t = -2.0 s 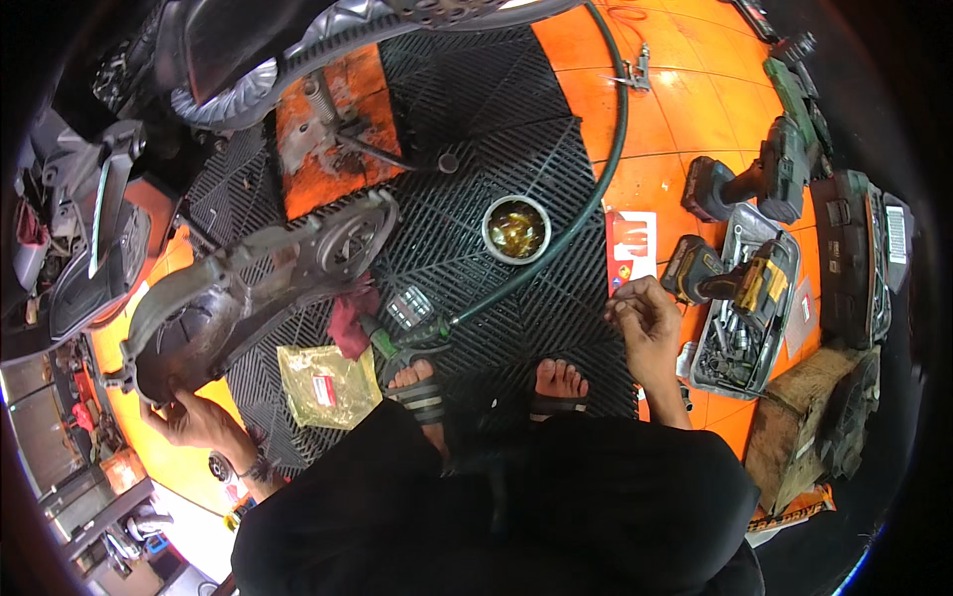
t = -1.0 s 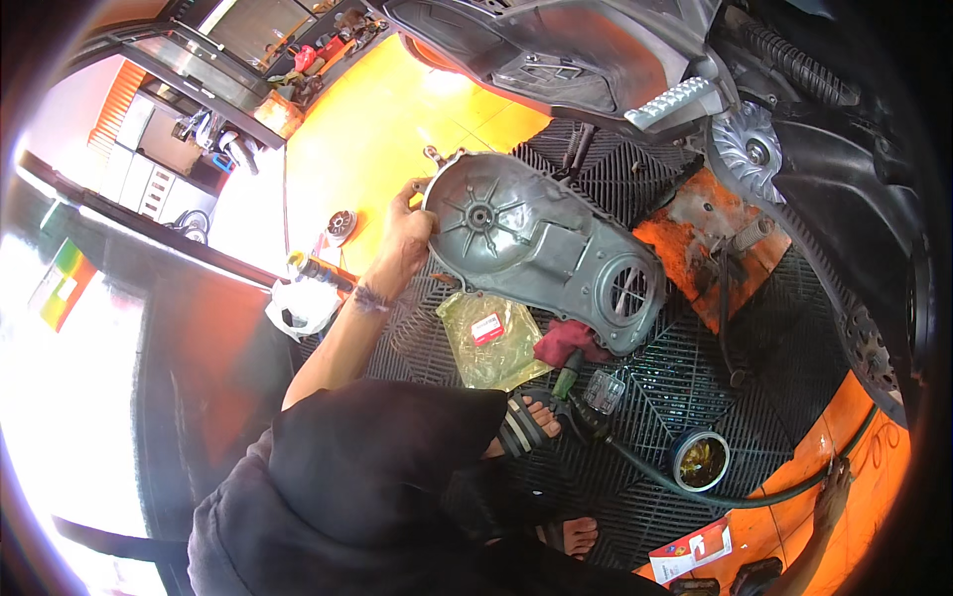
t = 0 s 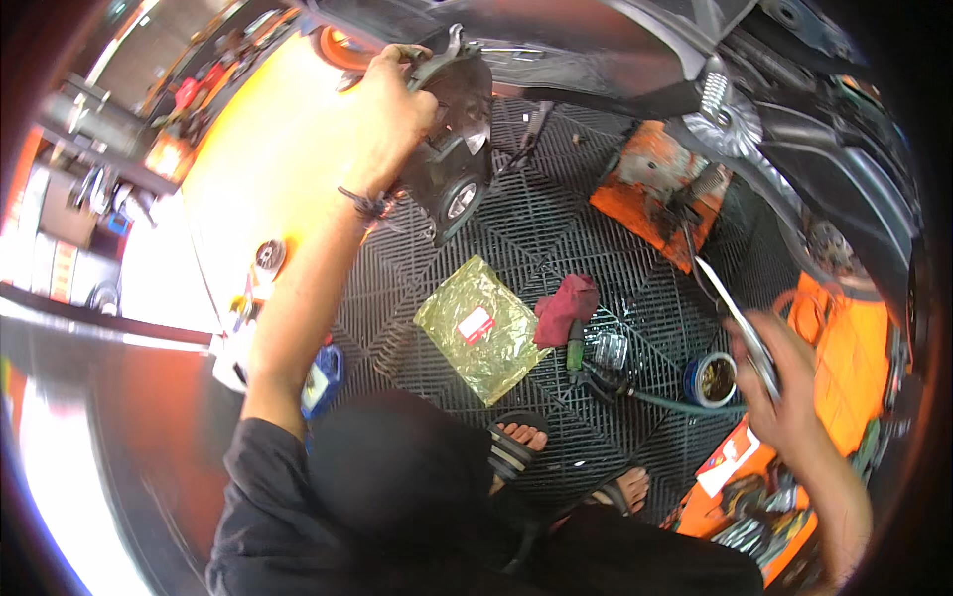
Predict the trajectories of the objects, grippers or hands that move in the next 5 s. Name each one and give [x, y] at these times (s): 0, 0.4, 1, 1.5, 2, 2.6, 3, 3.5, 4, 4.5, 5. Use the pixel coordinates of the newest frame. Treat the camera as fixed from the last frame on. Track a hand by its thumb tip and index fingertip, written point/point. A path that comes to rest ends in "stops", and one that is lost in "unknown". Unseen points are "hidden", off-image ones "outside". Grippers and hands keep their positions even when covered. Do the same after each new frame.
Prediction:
grey metal scooter transmission cover: [451, 142] [515, 149] [518, 165] [487, 180] [519, 164] [496, 163] [506, 153] [537, 146] [484, 122] [491, 122] [481, 122]
metal air blow gun with orange coiled hose: [753, 346] [566, 163] [619, 200] [592, 197] [546, 197] [552, 184] [537, 183] [581, 142] [571, 152] stops
left hand: [424, 88]/[422, 56] [556, 78]/[520, 51] [550, 86]/[512, 47] [503, 80]/[468, 58] [530, 73]/[496, 51] [518, 61]/[487, 39] [520, 58]/[489, 36] [532, 66]/[499, 37] [541, 67]/[510, 40] [550, 73]/[520, 40] [543, 72]/[509, 37]
right hand: [727, 363]/[739, 325] [541, 160]/[557, 179] [593, 180]/[586, 218] [563, 185]/[569, 219] [531, 179]/[540, 211] [529, 169]/[536, 199] [515, 172]/[525, 199] [558, 117]/[553, 144] [568, 110]/[559, 138] [561, 118]/[555, 145] [559, 152]/[549, 147]

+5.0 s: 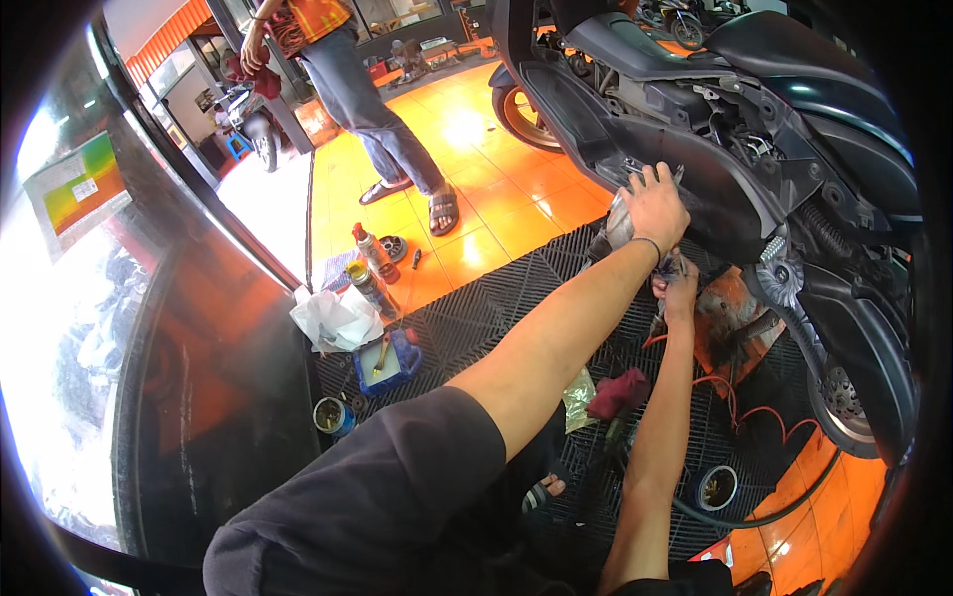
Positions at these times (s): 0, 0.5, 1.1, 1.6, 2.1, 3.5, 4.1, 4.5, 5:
grey metal scooter transmission cover: [621, 223] [623, 223] [624, 226] [619, 223] [664, 257] [633, 245] [625, 240] stops
metal air blow gun with orange coiled hose: [672, 268] [679, 262] [673, 271] [685, 262] [689, 264] [675, 255] [643, 270] stops
left hand: [674, 204]/[660, 170] [673, 202]/[660, 169] [676, 205]/[664, 173] [674, 203]/[658, 166] [664, 197]/[639, 151] [662, 192]/[651, 166] [659, 189]/[650, 167] stops
right hand: [663, 266]/[658, 260] [690, 235]/[675, 249] [671, 250]/[662, 260] [684, 245]/[674, 254] [682, 245]/[669, 248] [658, 238]/[649, 260] [636, 254]/[630, 280] [625, 262]/[622, 288] [622, 259]/[619, 282]

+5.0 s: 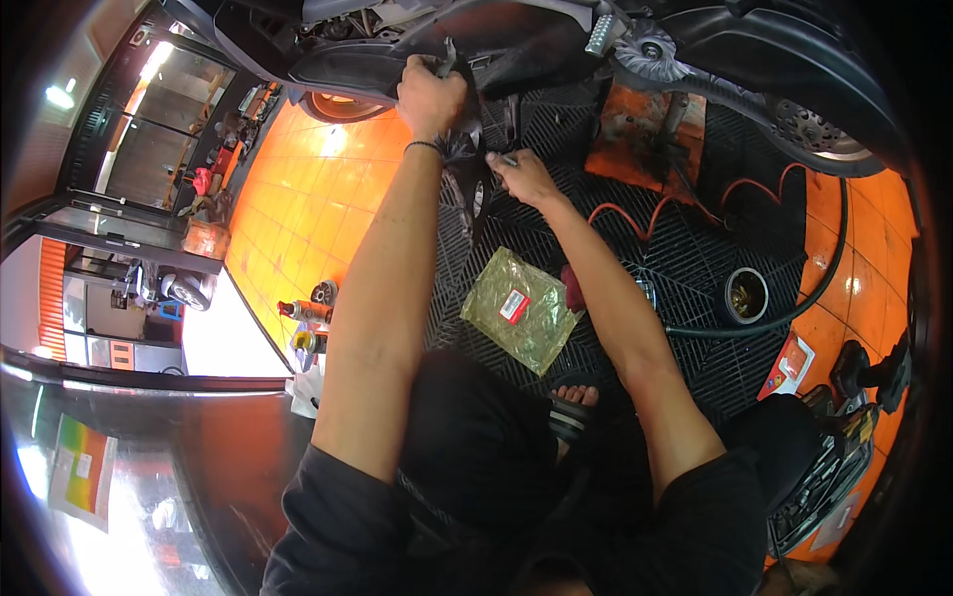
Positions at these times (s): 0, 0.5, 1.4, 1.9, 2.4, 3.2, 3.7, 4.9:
grey metal scooter transmission cover: [463, 146] [456, 151] [450, 147] [447, 144] [450, 143] [464, 139] [488, 125] [493, 126]
metal air blow gun with orange coiled hose: [505, 159] [500, 180] [493, 138] [483, 150] [497, 142] [498, 114] [513, 106] [508, 121]
left hand: [451, 75]/[432, 65] [438, 77]/[415, 69] [422, 81]/[398, 75] [419, 82]/[398, 76] [425, 79]/[405, 74] [445, 76]/[420, 65] [460, 78]/[430, 64] [466, 78]/[438, 61]
right hand: [482, 160]/[498, 182] [479, 183]/[496, 200] [474, 126]/[487, 154] [466, 151]/[485, 163] [478, 142]/[498, 160] [473, 108]/[491, 124] [487, 107]/[499, 125] [495, 113]/[492, 124]

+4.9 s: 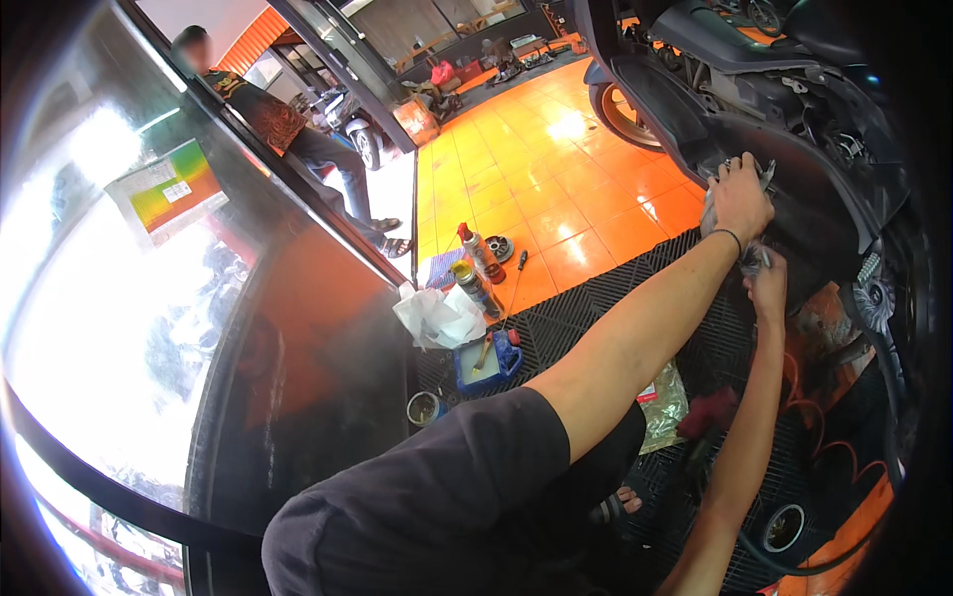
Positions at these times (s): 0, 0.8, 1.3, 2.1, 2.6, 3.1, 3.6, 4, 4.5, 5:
grey metal scooter transmission cover: [749, 253] [755, 249] [749, 250] [724, 246] [716, 243] stops
metal air blow gun with orange coiled hose: [759, 259] [757, 283] [768, 273] [727, 290] [705, 289] [719, 279] [706, 284] [716, 281] [688, 306] [685, 305]
left hand: [759, 200]/[749, 169] [759, 197]/[750, 171] [756, 199]/[746, 169] [756, 189]/[744, 163] [752, 184]/[744, 162] [752, 181]/[743, 159] [750, 181]/[737, 157] [750, 172]/[740, 158] stops
right hand: [757, 244]/[747, 250] [739, 270]/[738, 291] [743, 262]/[742, 282] [714, 276]/[712, 303] [699, 279]/[701, 301] [710, 271]/[715, 282] [701, 275]/[712, 286] [708, 276]/[720, 285] [675, 301]/[682, 316] [679, 300]/[697, 308]

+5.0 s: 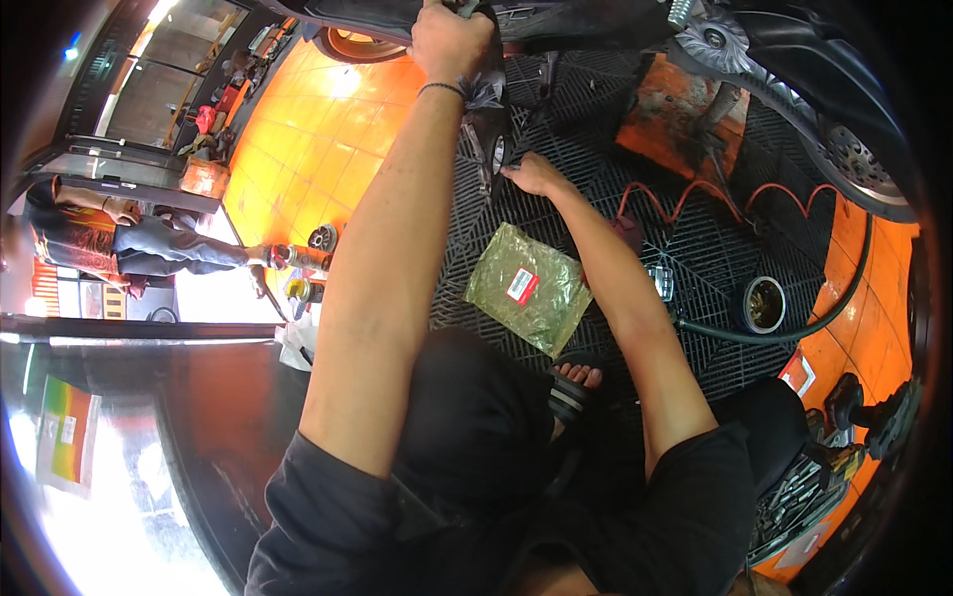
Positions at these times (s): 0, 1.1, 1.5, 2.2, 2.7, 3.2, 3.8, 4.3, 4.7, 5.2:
grey metal scooter transmission cover: [485, 98] [487, 97] [481, 94] [480, 97] [482, 95] [477, 99] [471, 98] [467, 93] stops
metal air blow gun with orange coiled hose: [512, 167] [518, 151] [511, 157] [529, 128] [523, 164] [505, 181] [516, 135] [524, 119] [522, 115] [514, 118]
left hand: [472, 6]/outside [466, 5]/[451, 1] [464, 5]/[445, 1] [464, 4]/[444, 2] [464, 7]/[447, 1] [461, 10]/[444, 5] [454, 16]/[428, 7] [443, 19]/[415, 12] stops
right hand: [501, 167]/[528, 161] [501, 152]/[521, 149] [496, 158]/[511, 161] [515, 126]/[534, 129] [508, 163]/[533, 177] [494, 188]/[516, 187] [498, 128]/[519, 147] [500, 115]/[520, 136] [496, 119]/[520, 140] [489, 121]/[515, 139]

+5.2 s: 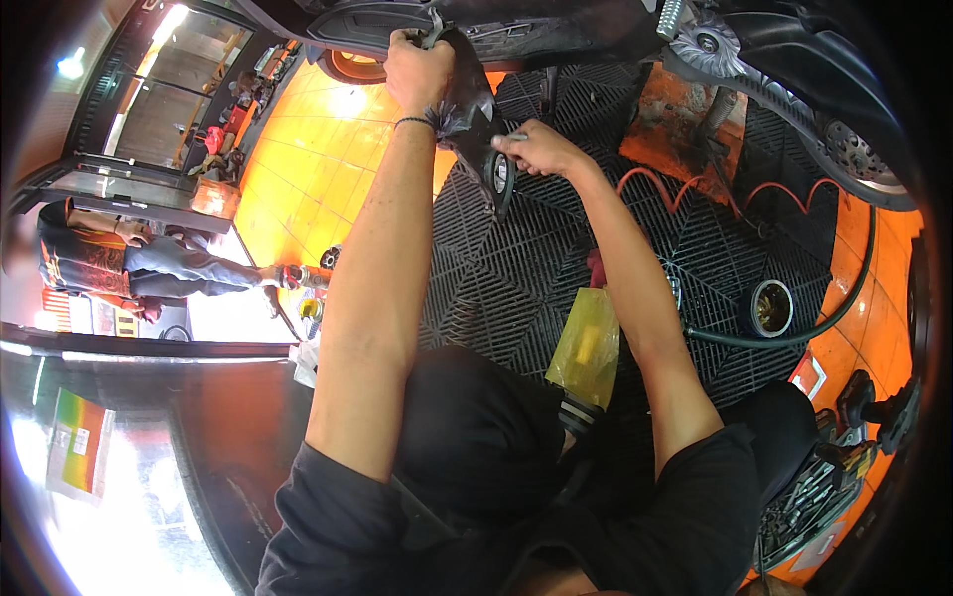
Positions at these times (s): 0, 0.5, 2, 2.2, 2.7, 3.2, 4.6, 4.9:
grey metal scooter transmission cover: [466, 113] [464, 113] [467, 115] [462, 127] [430, 148] [504, 259] [788, 197] [789, 168]
metal air blow gun with orange coiled hose: [514, 139] [504, 133] [521, 185] [506, 216] [599, 225] hidden [646, 228] [646, 228]
left hand: [438, 43]/[415, 38] [434, 45]/[417, 37] [453, 32]/[432, 22] [440, 48]/[421, 34] [368, 95]/[352, 53] [513, 148]/[485, 17] [660, 103]/[671, 125] [658, 80]/[648, 75]
right hand: [490, 143]/[516, 159] [479, 135]/[507, 156] [512, 182]/[519, 175] [507, 220]/[519, 211] [576, 232]/[593, 217] [502, 81]/[520, 134] [891, 306]/[890, 294] [890, 247]/[884, 231]

